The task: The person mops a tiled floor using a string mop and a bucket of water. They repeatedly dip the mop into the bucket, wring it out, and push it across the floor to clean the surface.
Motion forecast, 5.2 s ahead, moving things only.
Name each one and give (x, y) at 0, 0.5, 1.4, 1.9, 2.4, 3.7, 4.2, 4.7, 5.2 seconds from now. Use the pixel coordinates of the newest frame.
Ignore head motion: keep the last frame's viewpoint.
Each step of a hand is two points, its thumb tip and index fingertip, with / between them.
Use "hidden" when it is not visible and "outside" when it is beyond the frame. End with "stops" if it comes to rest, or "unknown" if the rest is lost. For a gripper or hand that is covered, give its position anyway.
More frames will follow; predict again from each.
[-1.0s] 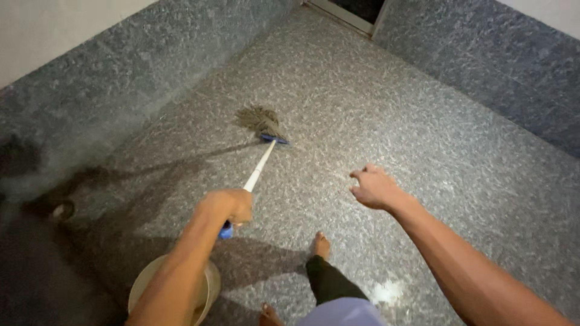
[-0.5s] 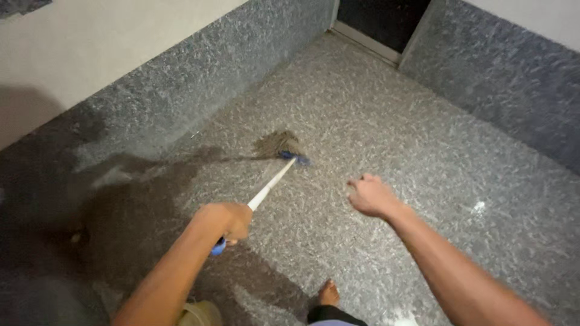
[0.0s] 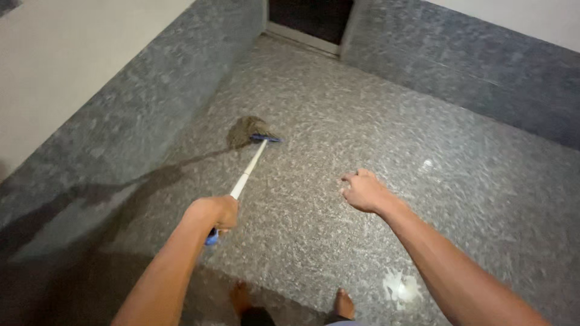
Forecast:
string mop with white handle: (251, 166) (259, 123) (261, 178) (273, 104) (270, 101) (306, 85) (328, 79) (394, 123) (418, 177)
left hand: (228, 221)/(225, 217) (247, 172)/(240, 166) (272, 231)/(268, 232) (310, 146)/(303, 153) (222, 152)/(220, 151) (259, 160)/(255, 150) (297, 170)/(287, 159) (341, 180)/(333, 164) (368, 250)/(348, 226)
right hand: (344, 194)/(343, 180) (349, 187)/(351, 173) (310, 207)/(310, 196) (303, 134)/(297, 150) (292, 140)/(297, 146) (363, 110)/(367, 116) (371, 100)/(371, 102) (466, 136)/(443, 132) (498, 182)/(476, 171)

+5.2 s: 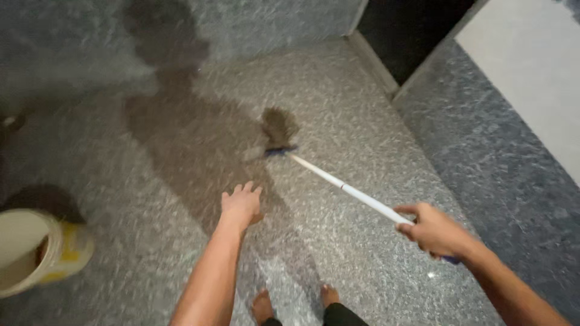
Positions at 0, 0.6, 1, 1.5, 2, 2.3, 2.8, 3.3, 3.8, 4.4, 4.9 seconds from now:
string mop with white handle: (336, 181) (305, 166) (311, 180) outside outside (291, 301) outside outside outside outside outside
left hand: (259, 215)/(261, 188) (268, 261)/(256, 231) (261, 307)/(246, 274) outside outside outside outside outside outside outside outside
right hand: (398, 230)/(394, 213) (348, 196)/(345, 187) (355, 211)/(351, 204) outside outside (350, 323)/(344, 303) outside outside outside outside outside

